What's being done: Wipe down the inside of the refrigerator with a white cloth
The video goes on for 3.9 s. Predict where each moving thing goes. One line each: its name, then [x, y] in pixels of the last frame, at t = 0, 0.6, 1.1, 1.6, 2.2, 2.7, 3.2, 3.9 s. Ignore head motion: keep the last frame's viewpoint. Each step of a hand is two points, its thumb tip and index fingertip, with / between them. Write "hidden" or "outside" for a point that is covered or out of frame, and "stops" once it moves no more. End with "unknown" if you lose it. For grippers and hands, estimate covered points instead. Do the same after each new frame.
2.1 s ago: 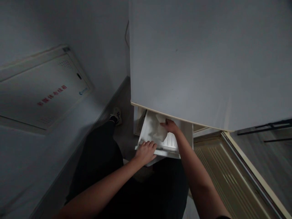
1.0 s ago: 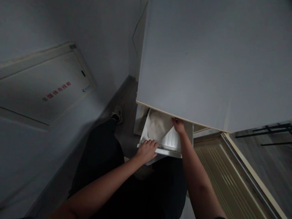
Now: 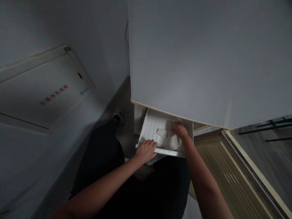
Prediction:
white cloth: [170, 139] [169, 138] [160, 130] [153, 121] [172, 132] [153, 124] [172, 133] [152, 126]
right hand: [173, 130]/[174, 123] [172, 129]/[171, 130] [163, 126]/[169, 118] [147, 124]/[151, 123] [164, 134]/[174, 123] [143, 138]/[147, 122] [166, 143]/[175, 127] [149, 135]/[146, 125]

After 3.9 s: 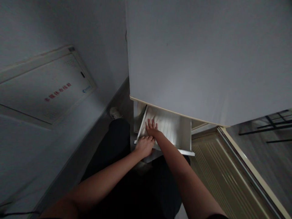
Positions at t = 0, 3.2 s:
white cloth: [151, 123] [142, 127]
left hand: [154, 149]/[153, 142] [153, 161]/[154, 160]
right hand: [148, 132]/[144, 123] [145, 124]/[141, 122]

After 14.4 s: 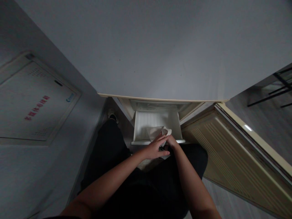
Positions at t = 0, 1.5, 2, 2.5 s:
white cloth: [160, 133] hidden hidden [146, 120]
left hand: [170, 154]/[171, 138] [168, 152]/[170, 139] [145, 131]/[138, 124] [147, 133]/[140, 125]

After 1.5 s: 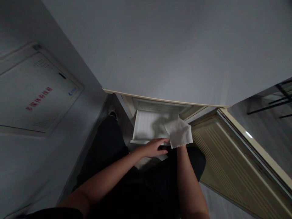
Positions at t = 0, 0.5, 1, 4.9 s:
white cloth: hidden hidden [146, 120] [132, 120]
left hand: [166, 153]/[169, 141] [145, 130]/[138, 123] [146, 132]/[140, 124] [133, 128]/[131, 125]

